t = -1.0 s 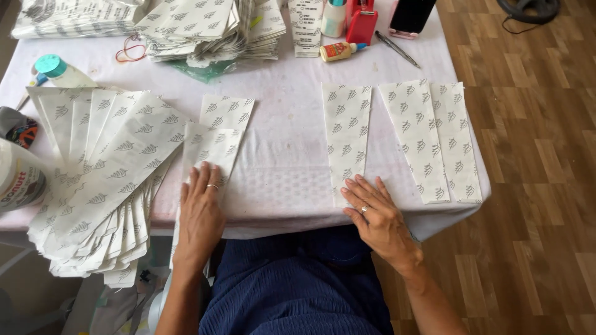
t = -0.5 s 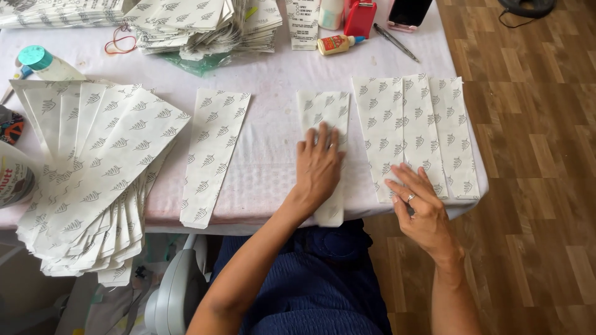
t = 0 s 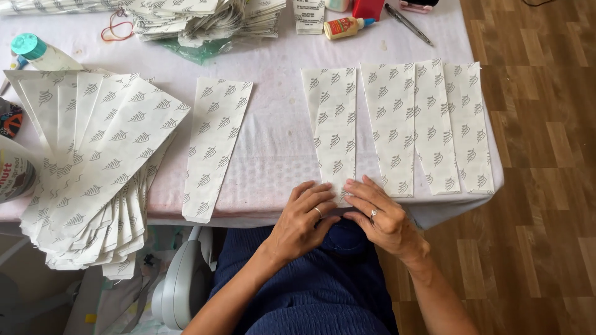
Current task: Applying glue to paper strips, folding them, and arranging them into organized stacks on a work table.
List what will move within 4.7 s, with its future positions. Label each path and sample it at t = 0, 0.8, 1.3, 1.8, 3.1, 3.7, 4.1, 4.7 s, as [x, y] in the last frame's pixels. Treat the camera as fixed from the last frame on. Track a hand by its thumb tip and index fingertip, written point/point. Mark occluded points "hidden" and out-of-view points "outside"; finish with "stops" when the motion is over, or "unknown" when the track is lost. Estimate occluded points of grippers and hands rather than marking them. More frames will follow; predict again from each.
white leaf-printed paper strip: [332, 135] [331, 131] [333, 132] [357, 132] [352, 132] stops
white leaf-printed paper strip: [213, 147] [213, 147] [213, 147] [213, 147] [291, 136] [287, 138] stops
left hand: [338, 209]/[336, 204] [338, 196]/[334, 196] [329, 197]/[339, 184] [361, 195]/[370, 174] [305, 182]/[304, 167] [291, 207]/[290, 203] [293, 198]/[289, 197] [283, 196]/[289, 193]
right hand: [341, 211]/[344, 197] [343, 196]/[347, 197] [358, 194]/[352, 191] [393, 193]/[394, 177] [325, 203]/[323, 189] [299, 207]/[301, 202] [298, 199]/[303, 200] [307, 199]/[301, 197]

